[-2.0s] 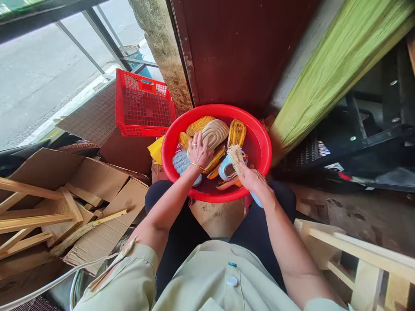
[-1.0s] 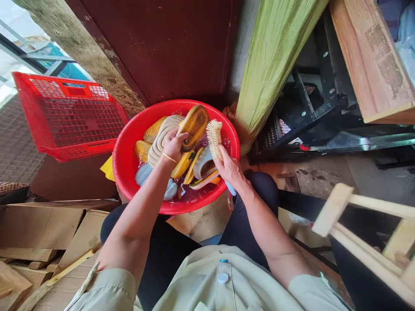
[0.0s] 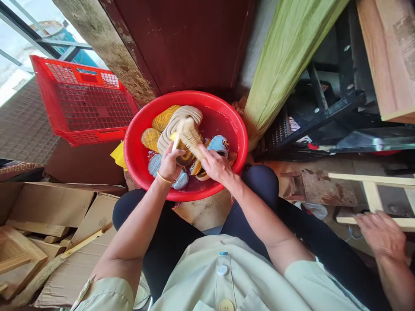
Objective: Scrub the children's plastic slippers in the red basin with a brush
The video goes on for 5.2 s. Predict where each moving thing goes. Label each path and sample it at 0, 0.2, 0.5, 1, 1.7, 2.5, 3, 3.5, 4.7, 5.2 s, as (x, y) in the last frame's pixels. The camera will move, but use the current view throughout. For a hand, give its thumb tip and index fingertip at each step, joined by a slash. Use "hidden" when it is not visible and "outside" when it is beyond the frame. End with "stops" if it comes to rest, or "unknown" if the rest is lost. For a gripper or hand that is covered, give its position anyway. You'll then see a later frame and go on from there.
scrub brush with light blue handle: (194, 143) (200, 136) (202, 133) (197, 140) (203, 131) (196, 143) (201, 137) (197, 138) (211, 141) (204, 143)
yellow child's slipper: (182, 145) (190, 149) (186, 140) (191, 151) (189, 144) (183, 147) (182, 137) (183, 141) (194, 148) (196, 147)
left hand: (186, 152)/(185, 138) (191, 155)/(191, 142) (192, 151)/(187, 142) (199, 152)/(198, 149) (185, 147)/(187, 139) (179, 141)/(184, 136) (186, 150)/(184, 143) (186, 151)/(184, 150) (192, 153)/(193, 149) (204, 162)/(202, 151)
right hand: (206, 157)/(203, 142) (205, 150)/(202, 139) (206, 147)/(204, 135) (202, 153)/(200, 140) (204, 149)/(202, 140) (197, 158)/(195, 146) (201, 151)/(199, 138) (199, 154)/(198, 140) (209, 151)/(207, 145) unknown

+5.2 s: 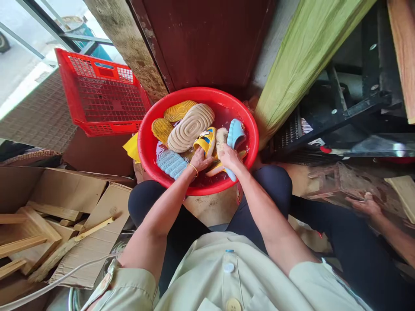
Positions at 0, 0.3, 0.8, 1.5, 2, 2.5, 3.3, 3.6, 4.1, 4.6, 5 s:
scrub brush with light blue handle: (215, 139) (211, 140) (229, 141) (222, 147) (225, 148) (224, 139) (215, 133) (212, 137) (203, 148) (208, 150) (211, 146)
beige plastic clog: (191, 127) (191, 127) (191, 127) (191, 127) (195, 121) (194, 126) (192, 136) (197, 142) (201, 137) stops
yellow child's slipper: (206, 143) (205, 144) (213, 149) (214, 159) (211, 153) (211, 153) (211, 153) hidden hidden hidden hidden
yellow child's slipper: (162, 130) (162, 130) (162, 130) (162, 130) (162, 130) (162, 130) (162, 130) (162, 130) (168, 131) (175, 129) (183, 126)
left hand: (214, 158)/(211, 148) (210, 158)/(210, 155) (211, 164)/(218, 157) (211, 161)/(215, 155) (188, 138)/(168, 125) unknown

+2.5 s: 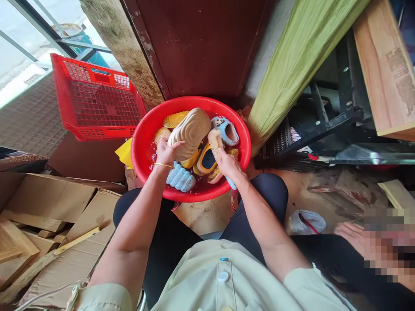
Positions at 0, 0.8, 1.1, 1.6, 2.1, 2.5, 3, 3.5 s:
scrub brush with light blue handle: (218, 147) (210, 142) (207, 145) (197, 155) (203, 157) (205, 153) (213, 132) (204, 140)
beige plastic clog: (189, 135) (188, 145) (192, 150) (195, 146) stops
yellow child's slipper: (162, 137) (162, 137) (162, 137) (163, 139) (169, 137) (178, 135) (186, 147) (186, 146)
right hand: (220, 158)/(219, 147) (213, 158)/(210, 146) (213, 157)/(212, 146) (206, 169)/(203, 156) (212, 172)/(206, 160) (212, 166)/(207, 156) (213, 149)/(211, 136) (213, 161)/(206, 148)

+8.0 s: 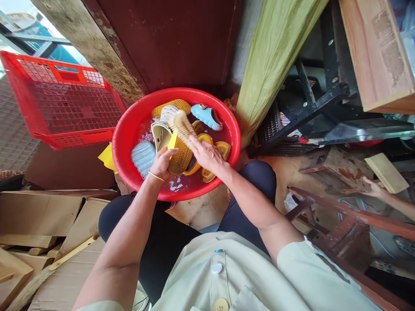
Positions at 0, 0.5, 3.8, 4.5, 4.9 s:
scrub brush with light blue handle: (185, 131) (188, 133) (196, 139) (193, 131) (176, 130)
light blue cartoon slipper: (145, 159) (145, 159) hidden (139, 134) (170, 150)
yellow child's slipper: (180, 152) (180, 150) (183, 131) stops
right hand: (193, 150)/(189, 136) (191, 152)/(187, 139) (201, 152)/(198, 140) (195, 144)/(195, 132) (191, 149)/(186, 136)

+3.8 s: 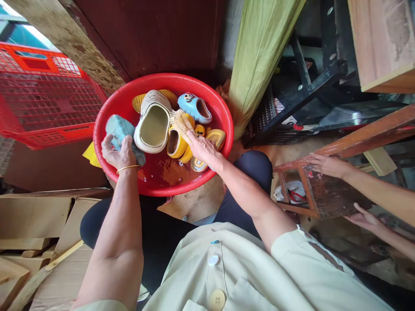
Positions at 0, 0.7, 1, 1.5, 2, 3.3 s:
scrub brush with light blue handle: (185, 131) (182, 122) (162, 122) (186, 132) (185, 125) (178, 121)
light blue cartoon slipper: hidden (118, 127) (157, 144) (159, 144) (147, 144) (147, 144)
yellow child's slipper: (193, 144) (193, 144) (193, 144) (193, 144) (178, 139) (161, 134)
right hand: (192, 145)/(188, 132) (184, 136)/(184, 123) (180, 142)/(174, 128) (186, 145)/(183, 133) (190, 140)/(188, 128) (182, 142)/(178, 129)

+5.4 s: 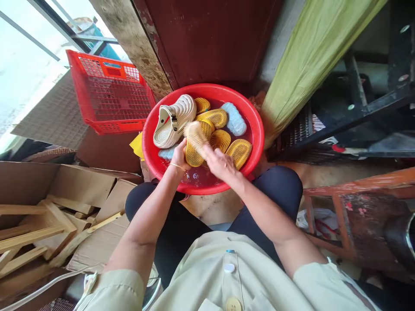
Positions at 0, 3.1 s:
scrub brush with light blue handle: (198, 142) (209, 139)
light blue cartoon slipper: (167, 153) (190, 150)
yellow child's slipper: (198, 145) (223, 158)
left hand: (191, 135)/(201, 143) (178, 137)/(192, 139)

